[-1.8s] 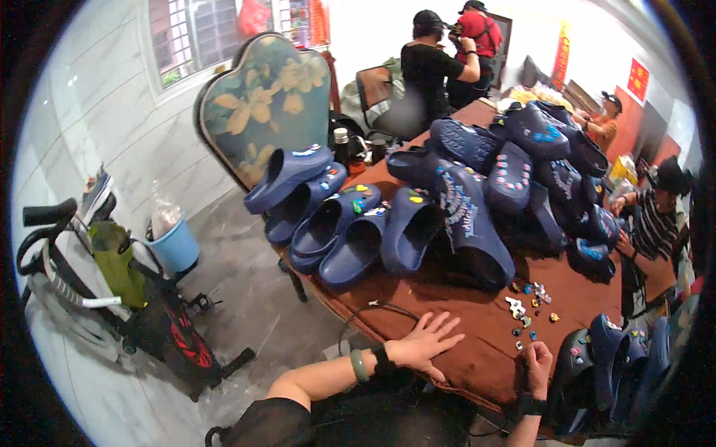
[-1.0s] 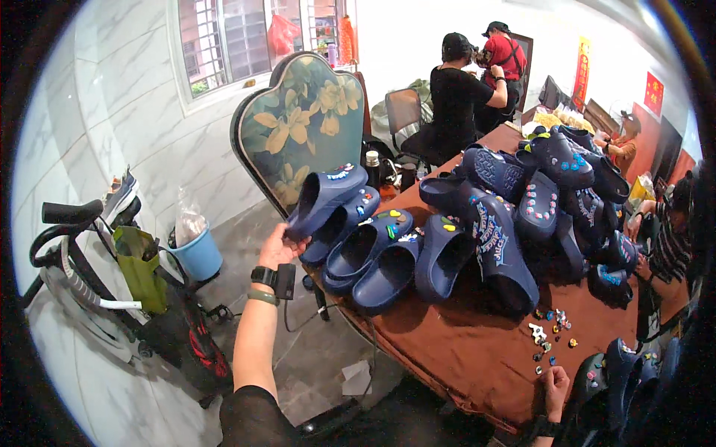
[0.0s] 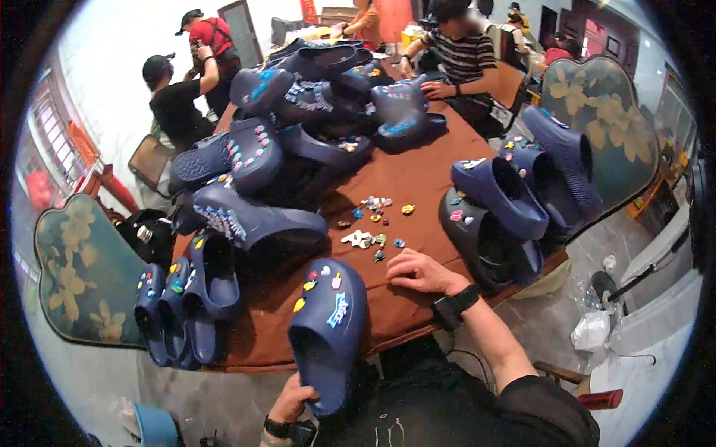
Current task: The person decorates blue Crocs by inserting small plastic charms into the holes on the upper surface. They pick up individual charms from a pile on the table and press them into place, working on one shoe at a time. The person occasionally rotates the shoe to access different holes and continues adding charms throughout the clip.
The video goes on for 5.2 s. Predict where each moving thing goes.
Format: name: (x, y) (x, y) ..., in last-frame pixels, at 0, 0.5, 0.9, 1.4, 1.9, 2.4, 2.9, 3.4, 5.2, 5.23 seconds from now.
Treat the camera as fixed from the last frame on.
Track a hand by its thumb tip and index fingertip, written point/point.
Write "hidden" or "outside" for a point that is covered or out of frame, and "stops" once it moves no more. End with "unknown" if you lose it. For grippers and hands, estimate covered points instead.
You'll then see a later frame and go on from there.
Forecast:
navy blue clog: (328, 333) (367, 317) (368, 317) (373, 315) (379, 313) (382, 315) (382, 314) (376, 318) (375, 323) (375, 323)
yellow heart charm: (299, 304) (299, 304) hidden hidden hidden (356, 272) hidden hidden (348, 281) (348, 281)
pink popsicle charm: (337, 282) (337, 282) (337, 282) (337, 282) (337, 282) (337, 282) (374, 264) (376, 266) (377, 272) (377, 272)
left hand: (315, 393)/(325, 371) (359, 353)/(350, 361) (368, 302)/(365, 288) (365, 280)/(358, 286) (367, 279)/(354, 290) (368, 269)/(353, 253) (358, 262)/(345, 258) (364, 269)/(350, 264) (359, 272)/(337, 267) (359, 272)/(336, 268)
right hand: (396, 281)/(391, 275) (383, 249)/(376, 244) (379, 251)/(378, 251) (381, 251)/(381, 251) (379, 255)/(379, 251) (378, 278)/(367, 248) (381, 276)/(382, 264) (381, 291)/(387, 284) (363, 280)/(365, 249) (364, 279)/(364, 250)

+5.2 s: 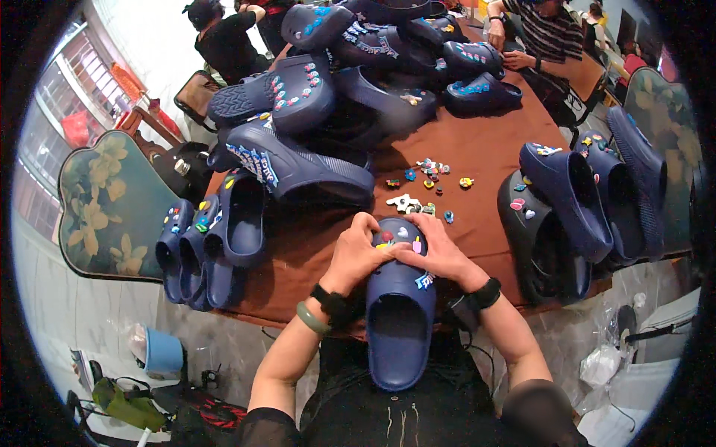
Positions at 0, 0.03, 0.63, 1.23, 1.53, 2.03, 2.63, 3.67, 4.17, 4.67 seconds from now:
navy blue clog: (401, 302) (401, 302) (402, 304) (399, 305) (393, 307) (394, 307) (396, 305) (391, 311) stops
pink popsicle charm: (416, 246) (417, 246) hidden hidden hidden hidden hidden hidden hidden (433, 230)
left hand: (397, 242)/(374, 232) (397, 242)/(373, 232) (391, 237)/(379, 233) (394, 242)/(370, 245) (388, 239)/(375, 245) (394, 243)/(378, 245) (397, 244)/(373, 250) (391, 303)/(368, 245) (371, 305)/(371, 256) (367, 304)/(372, 254)
right hand: (399, 252)/(408, 218) (400, 251)/(408, 218) (421, 234)/(416, 224) (427, 219)/(426, 216) (408, 239)/(400, 230) (402, 245)/(407, 236) (417, 225)/(426, 225) (381, 243)/(387, 240) (366, 245)/(378, 241) (364, 247)/(377, 243)

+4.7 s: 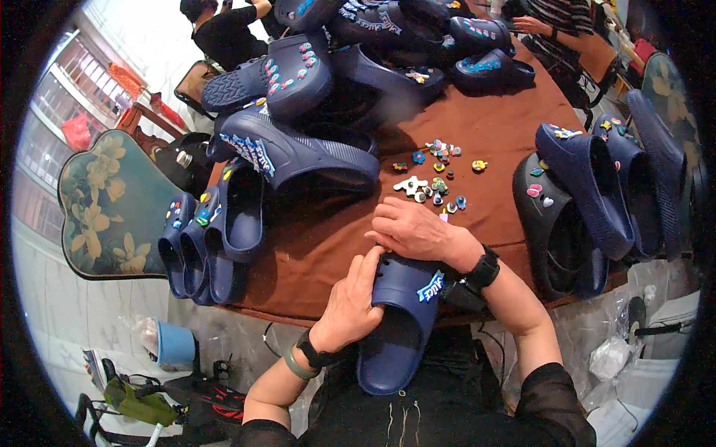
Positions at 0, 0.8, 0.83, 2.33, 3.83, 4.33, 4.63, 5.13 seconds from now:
navy blue clog: (399, 310) (401, 303) (402, 298) (411, 283) (409, 290) (412, 282) (412, 275) (412, 275)
blue Alice banner charm: (431, 287) (431, 287) (431, 287) (431, 287) hidden (444, 221) (373, 206) (380, 234)
yellow cartoon charm: (390, 247) (390, 247) (390, 247) (409, 218) hidden hidden (445, 197) hidden
left hand: (373, 297)/(377, 245) (378, 288)/(381, 239) (379, 285)/(382, 235) (394, 261)/(395, 223) (448, 267)/(428, 257) (432, 213)/(429, 221) (367, 204)/(366, 211) (374, 246)/(381, 233)
right hand: (369, 237)/(383, 233) (384, 207)/(399, 214) (389, 201)/(402, 208) (413, 189)/(408, 201) (410, 204)/(403, 194) (414, 202)/(407, 197) (426, 175)/(418, 187) (467, 150)/(464, 154)

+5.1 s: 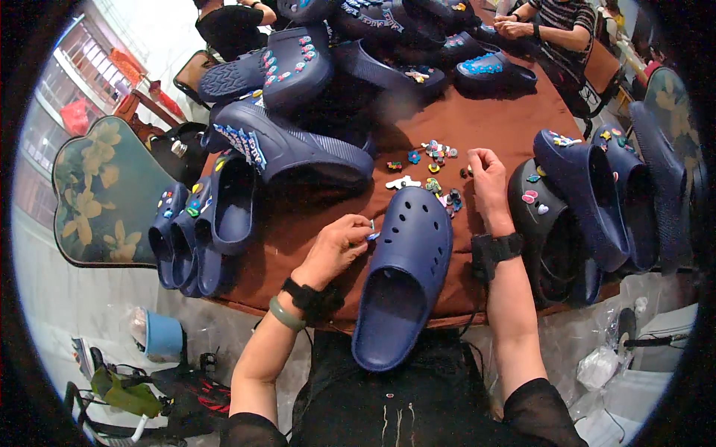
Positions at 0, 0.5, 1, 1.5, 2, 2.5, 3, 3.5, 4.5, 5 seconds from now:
green and white figure charm: hidden (435, 186) (448, 175) (435, 263) (434, 261) (441, 260) stops
black-backed pale charm: hidden hidden hidden hidden hidden hidden (459, 197) (444, 189) hidden hidden
left hand: (365, 245)/(373, 232) (358, 240)/(365, 225) (397, 282)/(379, 227) (395, 281)/(380, 224) (399, 289)/(384, 225) (398, 288)/(383, 225) (393, 294)/(382, 228) (411, 202)/(414, 191) (414, 241)/(425, 234) (420, 247)/(426, 237)
right hand: (465, 153)/(462, 156) (434, 191)/(436, 182) (449, 178)/(446, 176) (444, 262)/(440, 256) (442, 267)/(452, 253) (467, 183)/(471, 194) (458, 202)/(464, 193) (444, 200)/(445, 194) (434, 201)/(434, 199) (434, 233)/(432, 224)

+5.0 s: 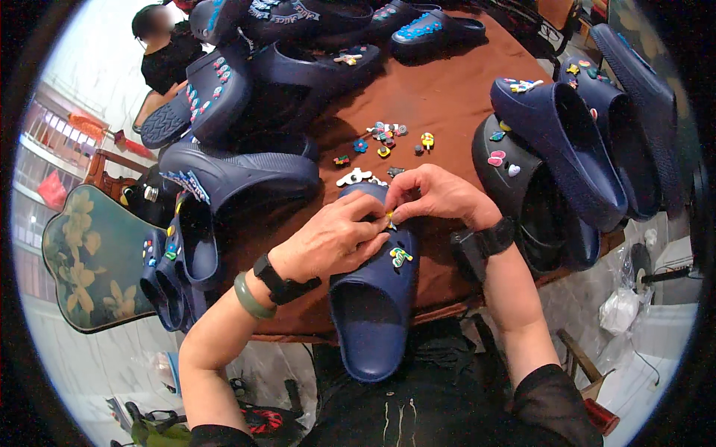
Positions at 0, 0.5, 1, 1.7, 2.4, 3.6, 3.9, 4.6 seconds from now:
blue Alice banner charm: hidden hidden hidden (324, 236) (342, 238) stops
yellow heart charm: (308, 253) (308, 253) (308, 253) (308, 253) (308, 253) (311, 248) (312, 247) (346, 200)
left hand: (380, 243)/(385, 231) (385, 247)/(377, 237) (404, 241)/(382, 239) (334, 245)/(319, 235) (345, 231)/(349, 236) (337, 231)/(339, 221) (306, 251)/(303, 243) (344, 211)/(344, 202)
right hand: (394, 224)/(392, 214) (397, 221)/(391, 207) (394, 208)/(394, 203) (396, 162)/(402, 165) (388, 173)/(395, 174) (389, 174)/(394, 172) (391, 173)/(398, 171) (387, 178)/(393, 175)

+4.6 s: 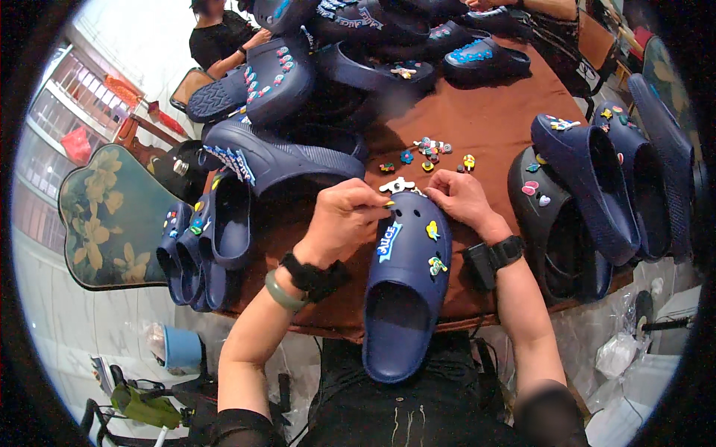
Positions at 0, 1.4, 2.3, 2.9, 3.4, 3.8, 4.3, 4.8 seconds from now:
yellow heart charm: (388, 205) (405, 207) (400, 208) (402, 210) (398, 210) stops
black-backed pale charm: hidden hidden (436, 184) (435, 189) (425, 208) stops
left hand: (384, 215)/(386, 206) (405, 214)/(405, 205) (403, 205)/(407, 189) (408, 218)/(409, 195) (403, 214)/(404, 198) (401, 216)/(399, 194) (411, 215)/(409, 199) (395, 239)/(390, 200)
right hand: (426, 191)/(431, 189) (427, 187)/(431, 189) (432, 187)/(438, 181) (437, 193)/(443, 185) (432, 211)/(432, 202) (431, 216)/(428, 209) (438, 228)/(438, 225) (482, 231)/(474, 219)

